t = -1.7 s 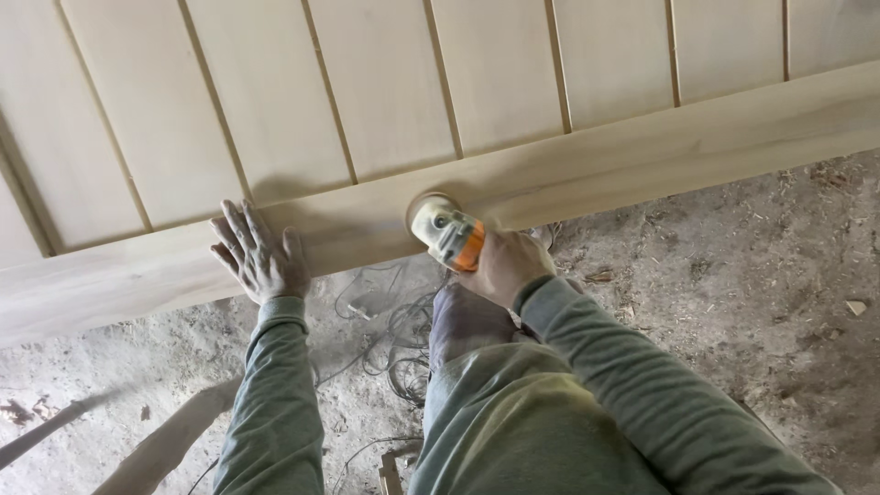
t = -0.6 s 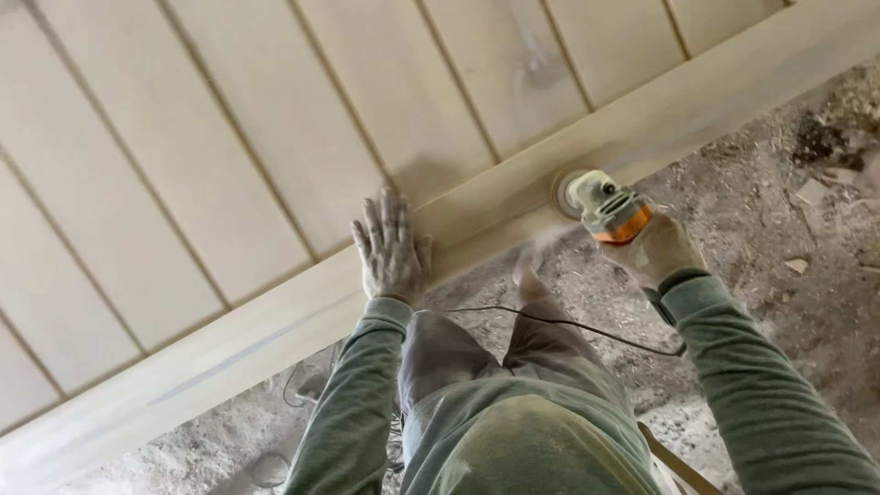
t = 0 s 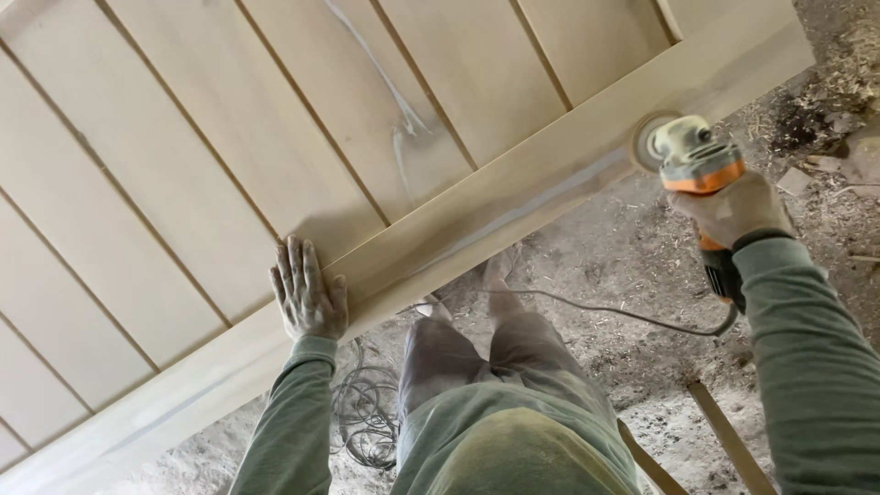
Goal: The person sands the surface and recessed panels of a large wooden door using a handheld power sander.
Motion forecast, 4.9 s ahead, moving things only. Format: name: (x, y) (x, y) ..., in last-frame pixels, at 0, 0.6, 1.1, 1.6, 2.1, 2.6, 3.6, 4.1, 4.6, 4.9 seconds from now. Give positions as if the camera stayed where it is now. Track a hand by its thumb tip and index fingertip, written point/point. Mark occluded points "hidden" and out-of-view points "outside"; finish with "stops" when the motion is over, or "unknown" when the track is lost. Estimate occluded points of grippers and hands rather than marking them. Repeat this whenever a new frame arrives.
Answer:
orange and grey power sander: (704, 179) (661, 194) (533, 264) (413, 320) (515, 213) (674, 121) (812, 68) (817, 42) (697, 114) (625, 156)
left hand: (339, 274)/(304, 241) (344, 274)/(305, 241) (334, 277)/(297, 246) (284, 317)/(253, 291) (383, 255)/(336, 232) (492, 166)/(456, 134) (501, 157)/(454, 129) (500, 157)/(452, 129) (497, 168)/(450, 138) (394, 235)/(349, 217)
right hand: (677, 201)/(706, 186) (633, 216)/(663, 209) (512, 284)/(541, 263) (405, 343)/(429, 308) (507, 245)/(527, 206) (662, 158)/(684, 109) (787, 97)/(815, 79) (787, 71)/(812, 63) (671, 143)/(693, 136) (601, 181)/(617, 160)

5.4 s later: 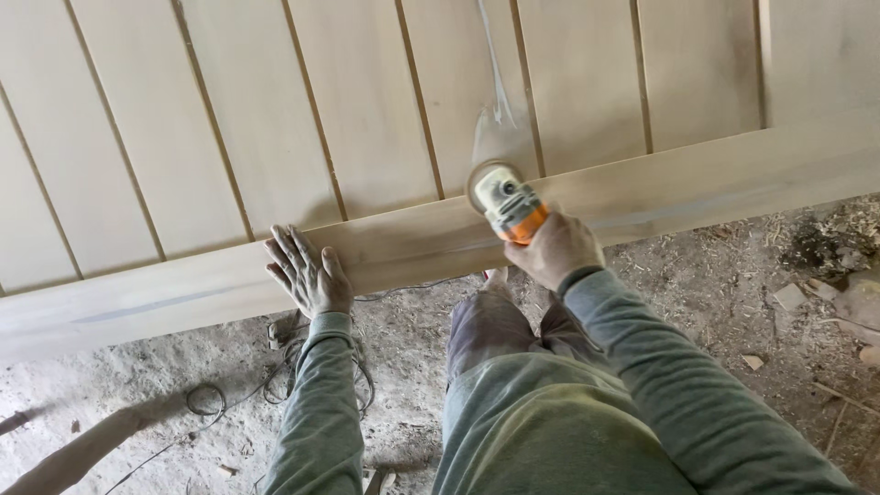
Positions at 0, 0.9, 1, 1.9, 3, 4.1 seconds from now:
orange and grey power sander: (525, 224) (706, 239) (737, 234) (856, 223) (692, 255) (472, 277)
left hand: (326, 248)/(285, 226) (536, 220)/(507, 175) (568, 214)/(545, 166) (605, 204)/(587, 154) (455, 228)/(417, 194) (334, 256)/(296, 231)
right hand: (512, 248)/(539, 228) (686, 255)/(721, 234) (715, 251)/(750, 229) (822, 241)/(844, 235) (664, 267)/(699, 260) (465, 306)/(494, 270)

